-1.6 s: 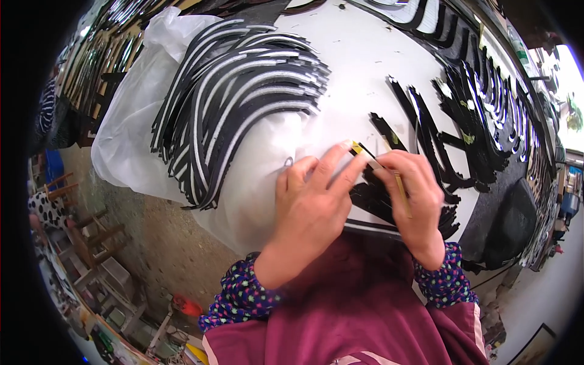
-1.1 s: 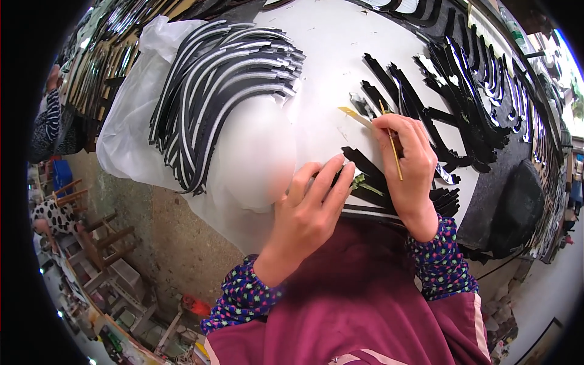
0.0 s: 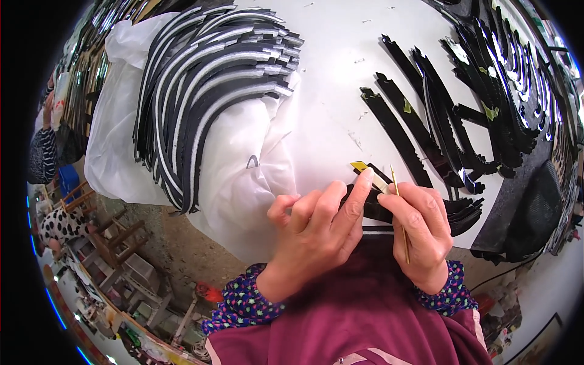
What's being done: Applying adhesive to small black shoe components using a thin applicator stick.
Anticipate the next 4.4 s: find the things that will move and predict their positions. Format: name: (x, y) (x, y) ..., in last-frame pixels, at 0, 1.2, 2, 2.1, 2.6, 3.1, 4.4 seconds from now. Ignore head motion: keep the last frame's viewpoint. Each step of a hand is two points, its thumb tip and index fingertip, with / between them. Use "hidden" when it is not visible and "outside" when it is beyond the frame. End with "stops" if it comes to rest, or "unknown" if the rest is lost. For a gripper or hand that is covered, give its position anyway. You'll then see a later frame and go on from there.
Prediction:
thin applicator stick: (400, 214) (410, 194) (401, 207) (401, 205) (401, 204) (401, 204) (408, 216)
left hand: (350, 210)/(363, 176) (350, 210)/(349, 193) (352, 211)/(360, 189) (354, 212)/(361, 189) (356, 214)/(360, 187) (356, 213)/(361, 186) (352, 210)/(362, 177)
right hand: (392, 207)/(386, 191) (392, 187)/(400, 174) (385, 197)/(391, 186) (386, 197)/(391, 185) (384, 194)/(390, 180) (385, 193)/(392, 179) (395, 207)/(401, 194)

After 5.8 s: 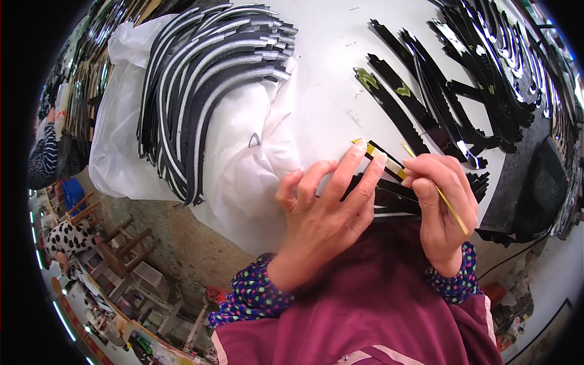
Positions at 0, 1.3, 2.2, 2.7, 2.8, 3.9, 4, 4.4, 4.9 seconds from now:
thin applicator stick: (436, 189) (423, 158) (421, 152) (423, 150) (417, 148) (422, 150) (423, 146) (424, 153) (422, 156)
flat yellow-tipped template: (388, 162) (376, 151) (400, 117) (396, 120) (390, 119) (395, 121) (395, 119) (397, 123) (395, 125)
glossy black curved strip: (398, 163) (375, 149) (416, 147) (420, 133) hidden hidden hidden hidden (404, 138)
left hand: (356, 192)/(376, 163) (362, 192)/(378, 167) (358, 191)/(358, 165) (359, 178)/(365, 164) (358, 178)/(361, 164) (365, 155)/(371, 152) (377, 151)/(381, 145) (362, 162)/(370, 148) (367, 175)/(374, 159)
right hand: (412, 174)/(412, 161) (388, 148)/(384, 146) (413, 138)/(414, 126) (406, 138)/(414, 126) (403, 137)/(411, 125) (407, 136)/(415, 123) (409, 137)/(416, 124) (411, 141)/(418, 130) (405, 142)/(415, 129)

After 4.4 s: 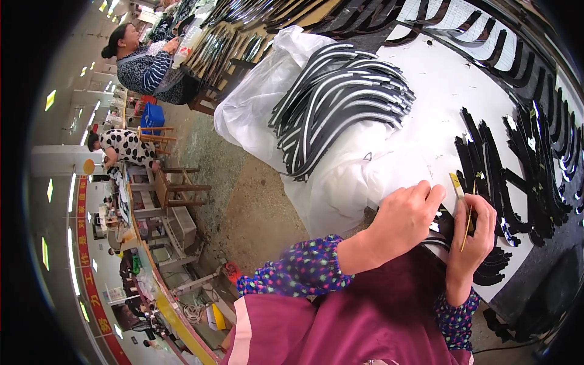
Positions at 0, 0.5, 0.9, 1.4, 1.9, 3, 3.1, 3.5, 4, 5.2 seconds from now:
thin applicator stick: (468, 216) (465, 216) (461, 220) (465, 221) (458, 232) (452, 234) (452, 234) (452, 234) (452, 234) (451, 240)
flat yellow-tipped template: (457, 187) (455, 187) (451, 192) (452, 192) (439, 203) (438, 208) stops
left hand: (424, 205)/(432, 197) (423, 215)/(432, 204) (419, 237)/(439, 220) (417, 238)/(431, 221) (429, 237)/(435, 217) (421, 237)/(429, 215) stops
right hand: (462, 204)/(469, 196) (458, 202)/(467, 193) (455, 208)/(463, 198) (457, 209)/(464, 198) (444, 217)/(455, 208) (445, 222)/(450, 211) (445, 222)/(450, 211) (445, 222)/(451, 211) (445, 223)/(450, 212) (446, 234)/(450, 218)

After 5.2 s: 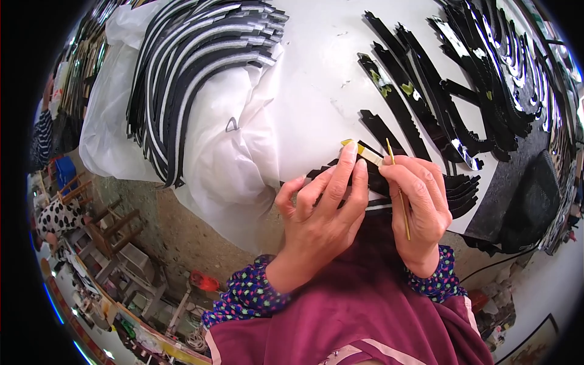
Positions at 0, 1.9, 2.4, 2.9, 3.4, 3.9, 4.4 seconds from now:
thin applicator stick: (399, 189) (420, 163) (418, 162) (407, 168) (402, 153) (460, 180) (430, 170)
flat yellow-tipped template: (369, 155) (369, 150) (368, 148) (368, 148) (382, 129) (445, 133) (504, 178)
glossy black curved strip: (377, 155) (370, 149) (368, 147) (373, 151) (380, 159) (403, 167) (403, 167)
left hand: (354, 193)/(359, 169) (359, 192)/(367, 166) (355, 189)/(369, 166) (358, 183)/(365, 154) (351, 181)/(345, 154) (354, 160)/(347, 142) (343, 155)/(346, 128)
right hand: (388, 180)/(388, 163) (378, 151)/(377, 145) (378, 149)/(374, 146) (387, 152)/(386, 142) (393, 143)/(392, 128) (451, 145)/(462, 137) (420, 165)/(433, 151)

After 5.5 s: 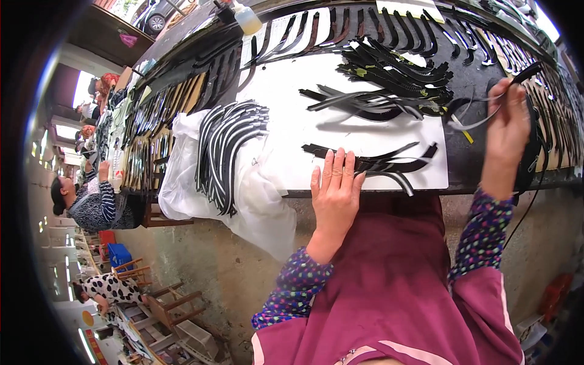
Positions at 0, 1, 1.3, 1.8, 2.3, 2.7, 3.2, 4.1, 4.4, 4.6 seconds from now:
thin applicator stick: hidden (493, 35) (500, 39) (424, 102) (451, 115) hidden hidden (383, 119) (382, 117) (399, 108)
black curved strip with pointed end: (511, 84) (459, 19) (465, 33) (444, 34) stops
curved strip with white stripe: (474, 123) (436, 83) (411, 141) (411, 141) (411, 141) (411, 141) (411, 141) (411, 141) (411, 141) hidden
bunch of black curved strips: (365, 102) (365, 102) (365, 102) (365, 102) (365, 102) (365, 102) (350, 114) (359, 114) (361, 120) (360, 98)
left hand: (359, 174)/(349, 152) (402, 53)/(409, 52) (425, 92)/(417, 81) (402, 164)/(393, 151) (333, 146)/(331, 140) (343, 160)/(338, 147) (345, 133)/(342, 132) (352, 113)/(354, 117) (351, 113)/(354, 116) (354, 87)/(358, 87)
right hand: (504, 87)/(507, 86) (465, 21)/(465, 16) (471, 23)/(473, 18) (411, 104)/(413, 93) (434, 104)/(432, 98) (425, 86)/(425, 76) (374, 130)/(378, 116) (372, 127)/(370, 110) (369, 126)/(367, 108) (382, 101)/(373, 87)

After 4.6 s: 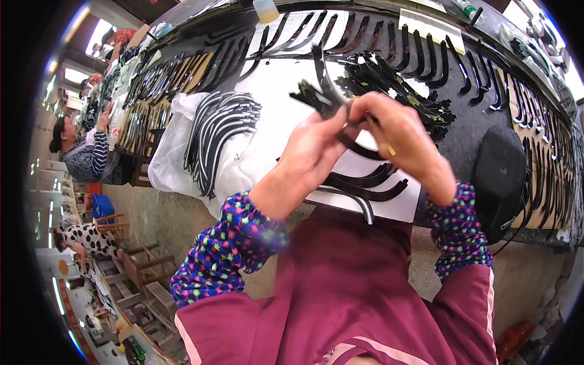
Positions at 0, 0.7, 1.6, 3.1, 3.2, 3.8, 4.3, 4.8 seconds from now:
thin applicator stick: (381, 137) hidden (387, 180) (457, 173) (462, 174) (482, 189) (351, 146) (346, 147)
flat yellow-tipped template: (441, 164) (441, 164) (441, 164) (440, 159) (442, 163) (462, 178) (325, 127) (326, 128)
bunch of black curved strips: (345, 119) (404, 116) stops
glossy black curved strip: (356, 181) (356, 181) (352, 157) (355, 154) (355, 154) (355, 154) (348, 146) (345, 146)
left hand: (343, 106)/(349, 105) (318, 190)/(319, 178) (305, 186)/(318, 180) (337, 183)/(349, 156) (337, 185)/(348, 158) (323, 169)/(331, 146) (313, 156)/(319, 137) (311, 158)/(320, 140)
right hand: (367, 126)/(360, 112) (359, 193)/(361, 185) (379, 168)/(373, 165) (442, 168)/(448, 158) (448, 175)/(455, 165) (467, 190)/(470, 187) (343, 147)/(336, 134) (344, 152)/(333, 132)

